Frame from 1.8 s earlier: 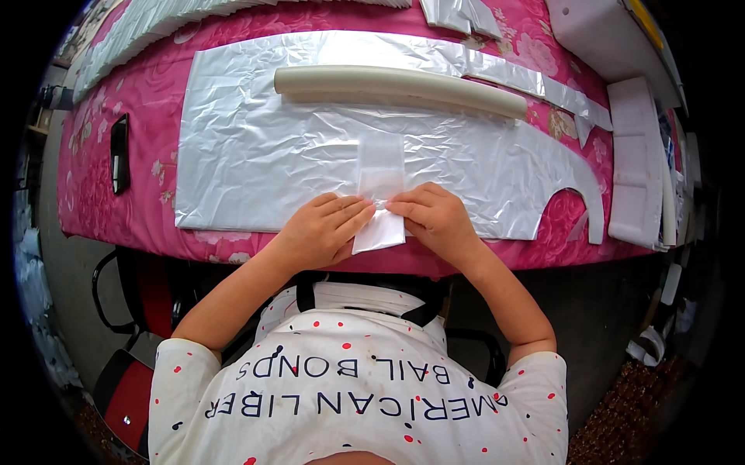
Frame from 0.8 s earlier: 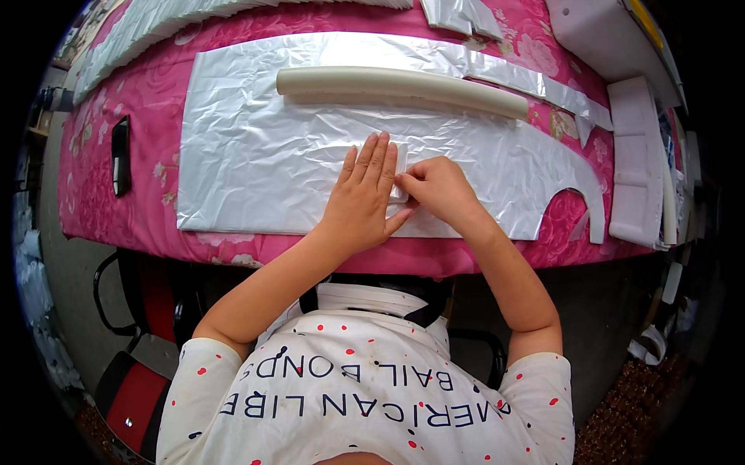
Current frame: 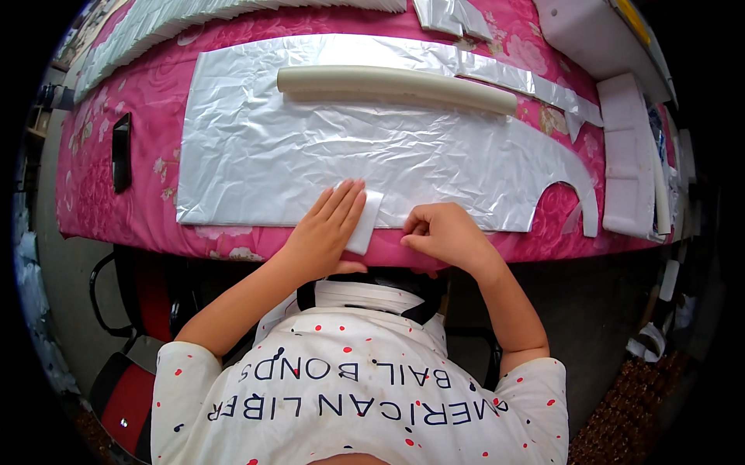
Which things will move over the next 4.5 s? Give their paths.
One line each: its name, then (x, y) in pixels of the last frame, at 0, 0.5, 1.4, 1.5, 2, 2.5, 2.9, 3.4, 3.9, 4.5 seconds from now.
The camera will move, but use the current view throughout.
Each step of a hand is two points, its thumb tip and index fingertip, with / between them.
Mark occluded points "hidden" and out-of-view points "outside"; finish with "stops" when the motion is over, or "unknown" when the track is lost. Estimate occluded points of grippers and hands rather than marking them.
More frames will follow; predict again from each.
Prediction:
beige plastic tube: (399, 83) (399, 83) (399, 83) (399, 83) (398, 88) (397, 143) (428, 159) (436, 163) (441, 151) (431, 163)
white plastic apron: (357, 220) (336, 263) (563, 20) outside (473, 19) stops
white plastic apron: (343, 135) (343, 135) (343, 135) (343, 135) (343, 135) (343, 135) (343, 135) (406, 135) (391, 136) (339, 139)
left hand: (362, 258)/(361, 191) (329, 277)/(347, 258) (344, 290)/(369, 248) (342, 288)/(368, 246) (330, 274)/(358, 232) (404, 199)/(399, 136) (442, 210)/(448, 150) (453, 216)/(455, 155) (416, 193)/(419, 178) (224, 155)/(227, 149)
right hand: (410, 239)/(412, 229) (362, 263)/(352, 237) (556, 12)/(561, 16) (522, 9)/(528, 12) (474, 70)/(480, 55) (438, 236)/(439, 203) (536, 181)/(547, 161) (584, 194)/(588, 191) (416, 255)/(423, 224) (416, 269)/(439, 267)

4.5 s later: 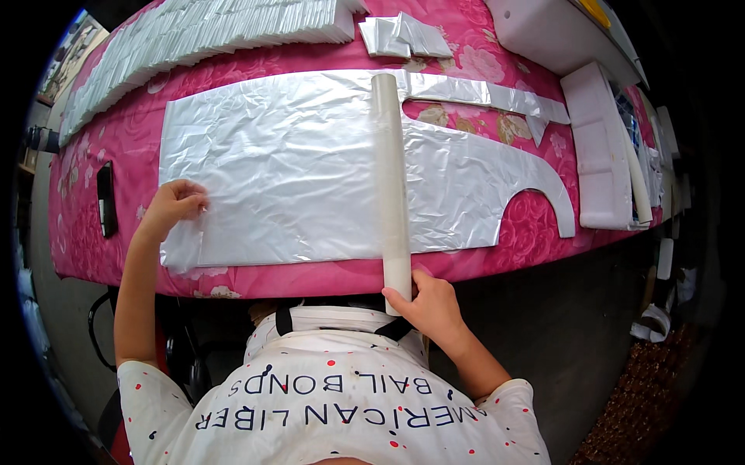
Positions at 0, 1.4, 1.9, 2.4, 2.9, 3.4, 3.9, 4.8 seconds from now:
beige plastic tube: (391, 189) (389, 188) (389, 188) (389, 188) (389, 188) (392, 186) (323, 186) (179, 194)
white plastic apron: (309, 172) (307, 162) (306, 162) (299, 155) (290, 159) (287, 163) (290, 170) (197, 174)
left hand: (199, 199)/(202, 192) (372, 204)/(371, 164) (372, 205)/(372, 164) (377, 202)/(374, 162) (372, 206)/(376, 157) (341, 83)/(367, 97) (244, 126)/(257, 117) (212, 289)/(170, 265)
right hand: (385, 293)/(409, 288) (414, 82)/(400, 88) (573, 98)/(566, 83) (213, 131)/(210, 122) (212, 241)/(202, 203) (407, 227)/(406, 197) (288, 272)/(268, 232) (165, 202)/(166, 155)

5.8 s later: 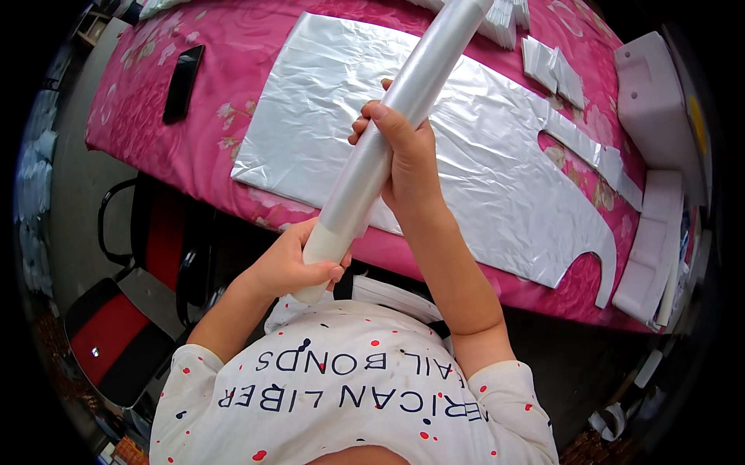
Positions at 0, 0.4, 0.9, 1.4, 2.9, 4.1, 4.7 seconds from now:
beige plastic tube: (378, 151) (404, 151) (376, 214) (371, 213) (367, 274) (440, 192) (469, 219)
white plastic apron: (393, 126) (427, 126) (395, 201) (390, 203) (494, 179) (447, 160) (447, 163)
left hand: (346, 272)/(352, 240) (356, 227)/(356, 196) (324, 261)/(342, 272) (311, 252)/(339, 280) (299, 298)/(304, 280) (414, 288)/(438, 240) (398, 274)/(431, 245)
right hand: (377, 105)/(384, 84) (377, 139)/(394, 134) (507, 128)/(506, 122) (469, 149)/(460, 136) (573, 145)/(567, 147) (451, 217)/(458, 175) (494, 242)/(501, 210)

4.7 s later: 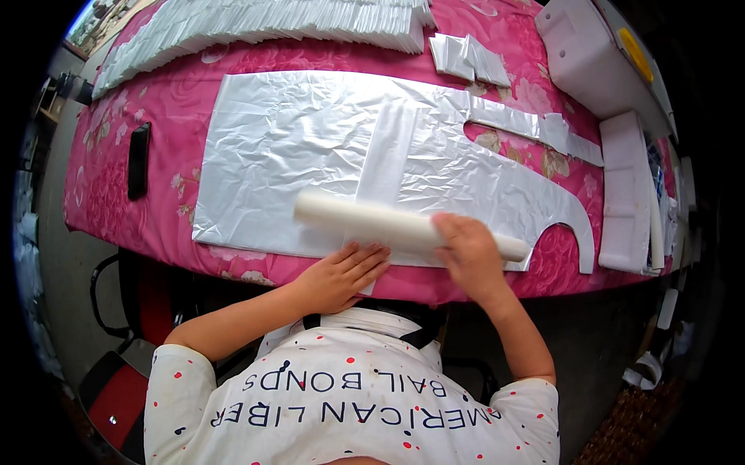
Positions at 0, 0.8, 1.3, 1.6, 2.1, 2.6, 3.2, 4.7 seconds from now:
beige plastic tube: (410, 229) (392, 123) (386, 144) (386, 144) (386, 144) (386, 144) (392, 132) (396, 121)
white plastic apron: (383, 181) (378, 195) (377, 200) (376, 208) (381, 202) (384, 178) (385, 179) (386, 226)
left hand: (364, 297)/(386, 263) (365, 292)/(389, 272) (346, 297)/(362, 285) (349, 277)/(367, 253) (353, 226)/(360, 196) (387, 253)/(379, 198) (372, 225)/(378, 187) (355, 260)/(375, 245)
right hand: (445, 245)/(441, 212) (412, 140)/(404, 111) (399, 252)/(373, 234) (393, 244)/(375, 227) (396, 218)/(393, 212) (392, 200)/(395, 205) (435, 162)/(433, 132) (397, 257)/(386, 245)

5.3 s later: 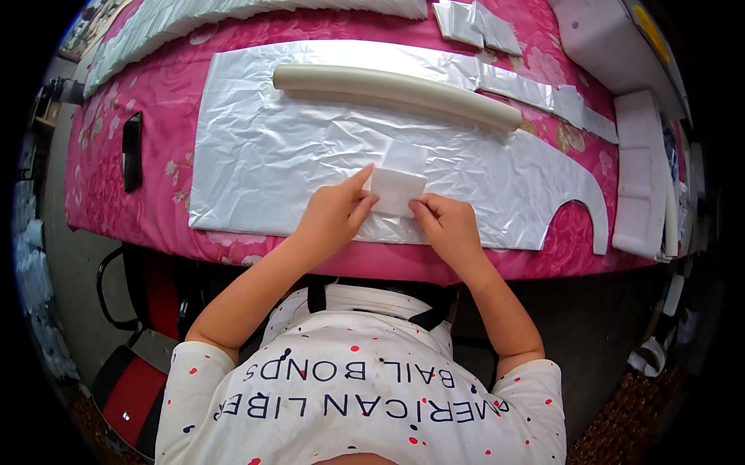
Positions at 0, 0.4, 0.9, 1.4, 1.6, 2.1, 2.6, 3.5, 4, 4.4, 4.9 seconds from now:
beige plastic tube: (400, 90) (400, 90) (400, 90) (400, 90) (400, 90) (400, 90) (400, 90) (400, 90) (400, 90) (400, 90) (403, 155)
white plastic apron: (397, 184) (399, 178) (405, 180) (402, 184) (402, 181) (394, 176) (322, 275) (351, 268) (508, 37) (518, 41) (518, 41)
left hand: (372, 204)/(369, 167) (375, 186)/(374, 146) (426, 220)/(411, 152) (427, 223)/(409, 148) (416, 216)/(393, 142) (306, 285)/(316, 274) (315, 281)/(316, 273) (336, 268)/(346, 251) (336, 247)/(343, 226) (332, 242)/(340, 221) (406, 216)/(405, 154)
right hand: (415, 207)/(414, 206) (414, 187)/(416, 206) (415, 180)/(417, 198) (414, 202)/(426, 205) (423, 200)/(436, 187) (366, 189)/(381, 141) (322, 287)/(296, 234) (392, 257)/(383, 242) (520, 54)/(523, 51) (494, 69)/(503, 54) (443, 235)/(450, 200)

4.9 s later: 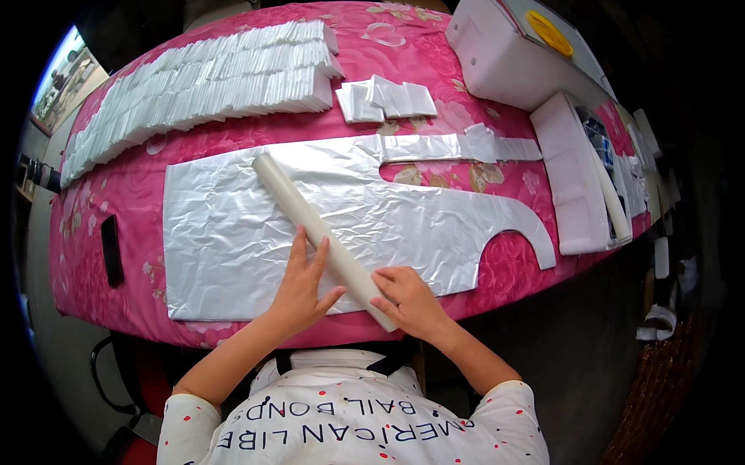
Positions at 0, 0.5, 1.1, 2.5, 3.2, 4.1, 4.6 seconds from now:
beige plastic tube: (324, 241) (378, 246) hidden (382, 246) stops
white plastic apron: (318, 230) (318, 230) (329, 231) (328, 232) (314, 228) (316, 223) (299, 225)
left hand: (341, 289)/(327, 239) (395, 292)/(396, 249) unknown
right hand: (378, 298)/(378, 267) (526, 227)/(530, 217) (533, 231)/(537, 223) (512, 230)/(510, 222) (353, 316)/(355, 292) (573, 246)/(576, 240) (374, 342)/(396, 336)

